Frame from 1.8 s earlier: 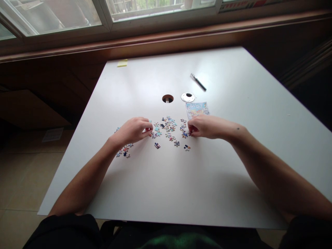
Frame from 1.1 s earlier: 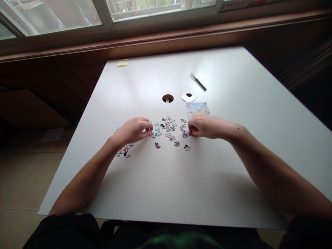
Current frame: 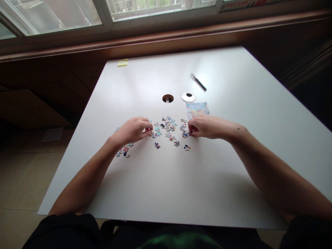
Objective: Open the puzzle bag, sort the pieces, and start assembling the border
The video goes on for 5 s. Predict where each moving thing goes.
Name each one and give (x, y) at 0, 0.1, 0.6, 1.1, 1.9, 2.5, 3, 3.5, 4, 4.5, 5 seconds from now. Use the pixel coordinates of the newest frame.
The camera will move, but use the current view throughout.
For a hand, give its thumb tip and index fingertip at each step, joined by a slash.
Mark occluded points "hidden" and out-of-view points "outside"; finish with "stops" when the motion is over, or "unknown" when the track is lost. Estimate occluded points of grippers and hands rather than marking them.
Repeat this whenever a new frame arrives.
navy and orange puzzle piece: (187, 148) (187, 148) (187, 148) (177, 138) stops
left hand: (151, 131)/(151, 134) (151, 131)/(151, 134) (167, 147)/(169, 147) (181, 169)/(184, 149) (166, 158)/(163, 155) (167, 161)/(164, 158) (166, 162)/(164, 159) (143, 129)/(142, 135) (144, 120)/(144, 124) (165, 169)/(158, 173) (165, 172)/(157, 176)
right hand: (194, 133)/(195, 134) (194, 133)/(196, 134) (194, 133)/(195, 134) (195, 133)/(195, 134) (183, 122)/(183, 125) (173, 122)/(174, 120) (175, 121)/(174, 121) (179, 117)/(176, 120) (205, 129)/(215, 139) (201, 139)/(206, 146) (191, 157)/(201, 162)

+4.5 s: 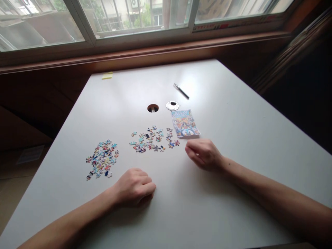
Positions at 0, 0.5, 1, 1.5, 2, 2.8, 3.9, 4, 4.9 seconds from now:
dark purple puzzle piece: (142, 149) (142, 149) (142, 149) (142, 149) (142, 149) (142, 149) (142, 149) (142, 149) (147, 160)
left hand: (152, 187)/(144, 193) (152, 191)/(144, 197) (153, 189)/(144, 198) (153, 190)/(144, 197) (152, 191)/(144, 195) (152, 191)/(145, 195) (155, 189)/(148, 191) (154, 189)/(148, 191) (145, 167)/(149, 160)
right hand: (187, 149)/(193, 156) (179, 169)/(190, 173) stops

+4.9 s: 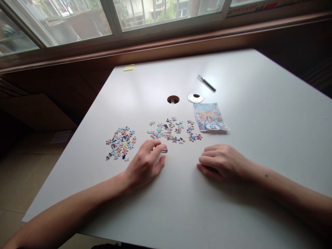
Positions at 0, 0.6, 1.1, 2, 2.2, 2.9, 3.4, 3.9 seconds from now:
dark purple puzzle piece: (164, 150) (167, 150) (167, 152) (167, 159) (169, 161) (170, 163) (182, 169) (189, 173)
left hand: (162, 156)/(167, 150) (166, 157)/(170, 159) (164, 154)/(170, 152) (167, 161)/(169, 157) (169, 162)/(171, 161) (168, 164)/(171, 161) (179, 170)/(179, 169) (181, 172)/(182, 170)
right hand: (200, 164)/(213, 171) (200, 164)/(212, 171) (199, 164)/(213, 170) (199, 165)/(213, 170) (199, 164)/(212, 170) (200, 164)/(213, 171) (199, 164)/(211, 170) (199, 171)/(196, 171)

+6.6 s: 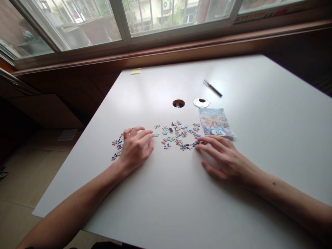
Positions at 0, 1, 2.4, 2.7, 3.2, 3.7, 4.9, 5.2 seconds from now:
left hand: (151, 141)/(155, 138) (150, 141)/(155, 142) (162, 155)/(162, 159) (162, 157)/(165, 159) (161, 169)/(169, 167) (155, 168)/(161, 170) (158, 173)/(170, 165) (159, 173)/(169, 165)
right hand: (205, 160)/(197, 149) (204, 161)/(196, 149) (204, 160)/(197, 150) (204, 160)/(197, 149) (204, 161)/(198, 150) (206, 164)/(219, 171) stops

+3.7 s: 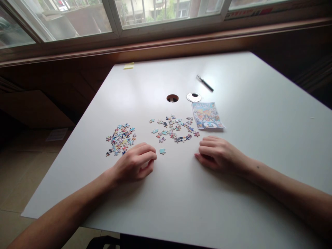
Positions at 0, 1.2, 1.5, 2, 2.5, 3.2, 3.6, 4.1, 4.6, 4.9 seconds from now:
light blue puzzle piece: (155, 131) (155, 131) (155, 131) (155, 131) (154, 131) (169, 151) (174, 147) hidden hidden hidden
blue-green puzzle piece: hidden hidden hidden hidden hidden hidden hidden hidden (170, 139) (176, 150)
left hand: (151, 160)/(157, 162) (154, 166)/(165, 157) stops
right hand: (198, 154)/(211, 160) (198, 154)/(208, 160) (198, 154)/(209, 160) (199, 151)/(210, 158) (157, 130)/(155, 130) (174, 150)/(173, 152) (177, 148)/(171, 148) (180, 147)/(186, 150) (174, 141)/(176, 145) (179, 146)/(181, 149)

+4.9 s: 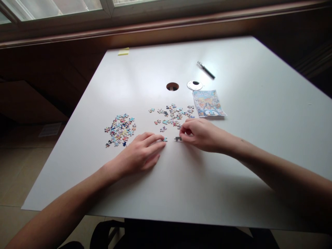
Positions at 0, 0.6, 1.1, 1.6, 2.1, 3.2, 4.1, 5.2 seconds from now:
blue-green puzzle piece: (178, 139) (178, 138) (177, 140) (192, 119) hidden hidden hidden hidden
pale blue patterned puzzle piece: hidden hidden hidden hidden hidden (182, 115) (175, 139) (172, 140)
right hand: (181, 135)/(183, 138) (190, 133)/(189, 135) (182, 143)/(186, 144) (193, 120)/(195, 121) (191, 120)/(191, 119) (182, 115)/(181, 115) (181, 139)/(179, 139) (177, 141)/(174, 138)

